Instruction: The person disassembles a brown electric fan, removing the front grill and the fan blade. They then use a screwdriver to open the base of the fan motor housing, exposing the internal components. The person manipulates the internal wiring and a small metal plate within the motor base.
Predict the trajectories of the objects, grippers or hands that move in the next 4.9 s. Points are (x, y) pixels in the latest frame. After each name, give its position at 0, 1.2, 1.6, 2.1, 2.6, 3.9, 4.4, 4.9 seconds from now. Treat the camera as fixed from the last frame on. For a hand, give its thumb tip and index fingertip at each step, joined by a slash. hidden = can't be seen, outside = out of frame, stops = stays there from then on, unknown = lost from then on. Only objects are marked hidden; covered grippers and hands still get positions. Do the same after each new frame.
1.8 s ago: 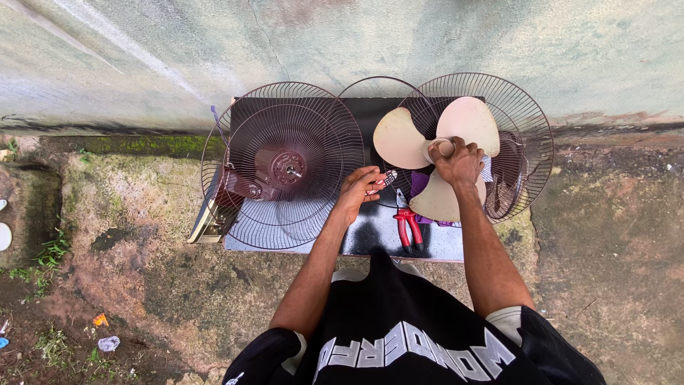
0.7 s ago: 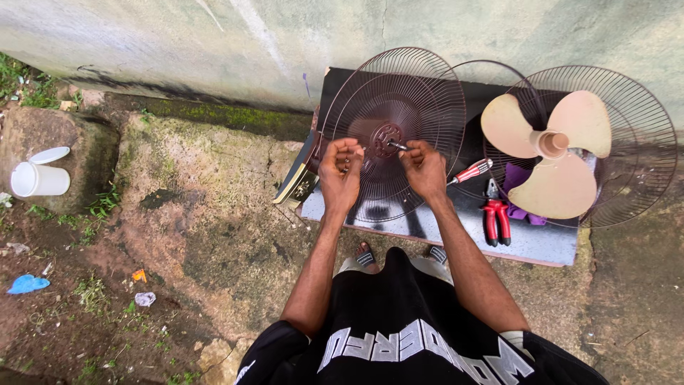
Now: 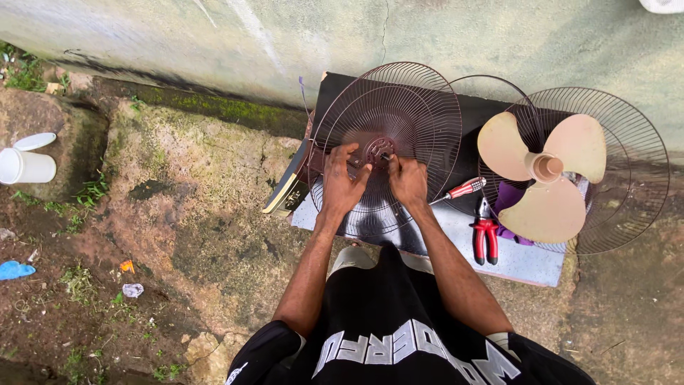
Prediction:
brown wire rear fan grill: (385, 148) (364, 129) (360, 128) (363, 132) (368, 135) (372, 139) stops
brown fan motor with base: (344, 160) (343, 153) (336, 153) (340, 164) (350, 177) (363, 186) stops
brown plastic locking nut: (383, 154) (365, 132) (366, 134) (363, 135) (356, 138) (374, 140) (384, 141) (382, 138)
left hand: (371, 167)/(356, 145) (348, 147)/(342, 122) (335, 138)/(332, 119) (294, 147)/(289, 136) (327, 177)/(327, 166) (363, 171)/(349, 134) (362, 171)/(357, 132) (362, 167)/(353, 128)
right hand: (392, 154)/(393, 170) (370, 122)/(374, 141) (374, 121)/(373, 139) (368, 132)/(365, 147) (358, 131)/(358, 145) (378, 127)/(379, 141) (378, 143)/(389, 151) (367, 144)/(388, 131)

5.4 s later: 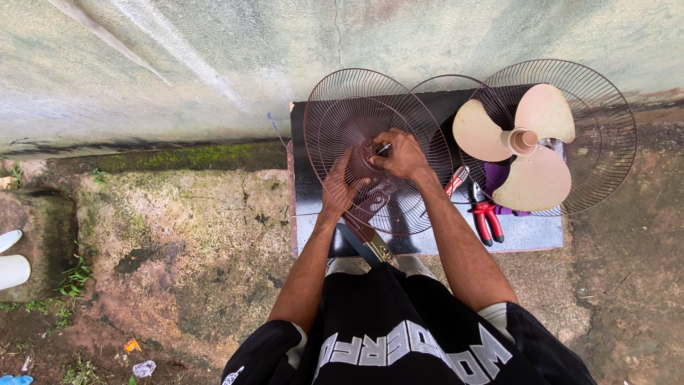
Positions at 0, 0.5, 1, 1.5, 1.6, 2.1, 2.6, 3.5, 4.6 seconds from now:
brown fan motor with base: (370, 195) (377, 193) (374, 197) (374, 198) (374, 199) (372, 201) (370, 201) (369, 203) (362, 210)
left hand: (373, 182)/(352, 147) (377, 180)/(356, 146) (384, 187)/(359, 141) (381, 183)/(358, 143) (380, 185)/(356, 145) (382, 198)/(357, 145) (397, 192)/(358, 144) (393, 191)/(360, 144) (388, 194)/(356, 147)
right hand: (375, 163)/(378, 144) (377, 162)/(381, 145) (380, 161)/(384, 143) (377, 164)/(380, 147) (374, 165)/(378, 141) (372, 165)/(382, 143) (371, 165)/(378, 144) (370, 169)/(376, 143) (376, 178)/(359, 141)

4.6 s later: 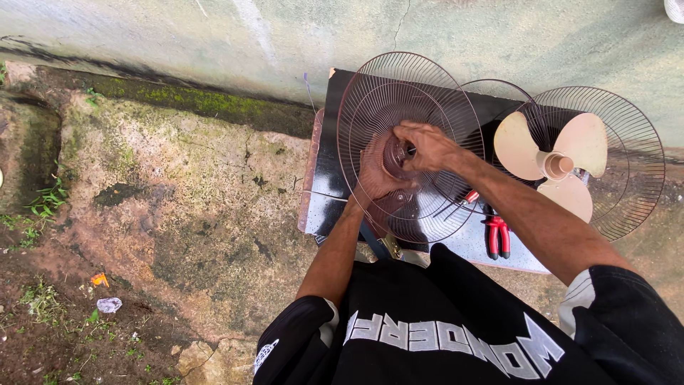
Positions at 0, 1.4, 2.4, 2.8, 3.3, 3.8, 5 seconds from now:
brown fan motor with base: (387, 198) (388, 195) (392, 193) (392, 191) (393, 191) (395, 191) (406, 186)
brown plastic locking nut: (407, 151) (406, 152) (414, 149) (412, 150) (414, 149) (416, 148) (520, 144)
left hand: (418, 187)/(395, 133) (416, 189)/(397, 129) (418, 188)/(399, 136) (418, 188)/(400, 133) (420, 188)/(403, 133) (419, 186)/(400, 131) (429, 177)/(399, 129)
right hand: (406, 169)/(396, 128) (401, 172)/(399, 131) (401, 152)/(409, 134) (398, 163)/(405, 143) (399, 167)/(414, 135) (409, 156)/(410, 136) (512, 153)/(531, 133)

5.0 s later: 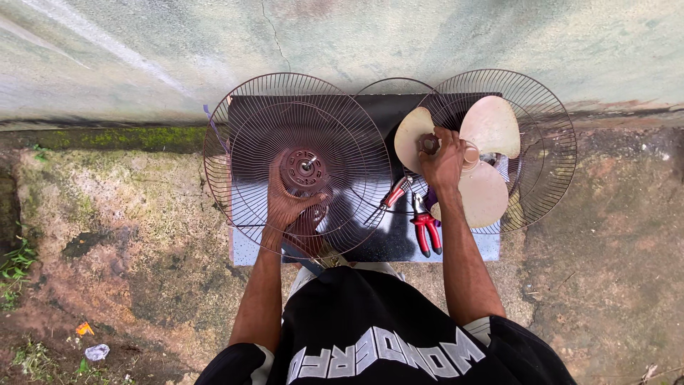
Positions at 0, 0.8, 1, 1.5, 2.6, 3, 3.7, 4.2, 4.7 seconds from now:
brown wire rear fan grill: (299, 166) (306, 168) (312, 170) (315, 170) (311, 153) (320, 148) (453, 124) (461, 140) (462, 140)
brown fan motor with base: (306, 212) (307, 212) (301, 215) (301, 217) (319, 205) (321, 205) (330, 196) stops
left hand: (325, 200)/(292, 154) (325, 201)/(289, 154) (323, 203)/(288, 157) (326, 204)/(289, 158) (335, 191)/(290, 149) (340, 187)/(295, 144) (342, 179)/(302, 138) stops
right hand: (423, 153)/(437, 131) (315, 185)/(323, 151) (294, 189)/(306, 152) (359, 168)/(368, 157) (402, 146)/(404, 142) (417, 135)/(410, 128) (561, 142)/(551, 135) (551, 155)/(546, 151) (543, 156)/(560, 144)

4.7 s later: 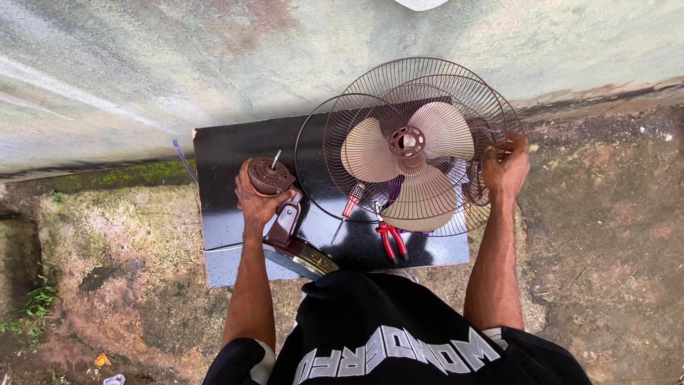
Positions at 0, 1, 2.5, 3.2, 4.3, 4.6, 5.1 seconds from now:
brown fan motor with base: (283, 213) (269, 219) (264, 218) (274, 217) (259, 224) (274, 217) (258, 195)
left hand: (295, 196)/(253, 160) (285, 202)/(242, 162) (267, 206)/(242, 168) (255, 202)/(243, 189) (228, 227)/(227, 199) (210, 204)/(206, 198) (234, 216)/(228, 202)
right hand: (490, 150)/(506, 136) (300, 190)/(298, 173) (273, 198)/(289, 167) (282, 191)/(298, 176) (285, 177)/(270, 181) (288, 177)/(274, 180) (282, 170)/(284, 166)

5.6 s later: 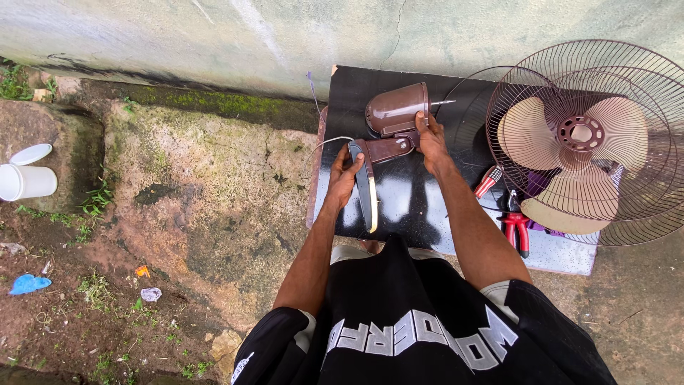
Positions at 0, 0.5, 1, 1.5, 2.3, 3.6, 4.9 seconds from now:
brown fan motor with base: (386, 139) (389, 134) (383, 136) (388, 142) (408, 147) (420, 137) (441, 123)
red and white screwdriver: (486, 183) (486, 183) (486, 180) (455, 172) (441, 145) (467, 130) (550, 114)
left hand: (362, 155)/(348, 143) (364, 149)/(351, 140) (357, 147)/(351, 150) (369, 159)/(360, 154) (411, 170)/(393, 155) (432, 151)/(400, 135) (465, 131)/(431, 125)
right hand: (419, 113)/(422, 112) (426, 134)/(429, 124) (469, 188)/(484, 174) (449, 175)/(466, 171) (418, 149)/(420, 149) (436, 139)/(435, 125) (534, 112)/(542, 102)

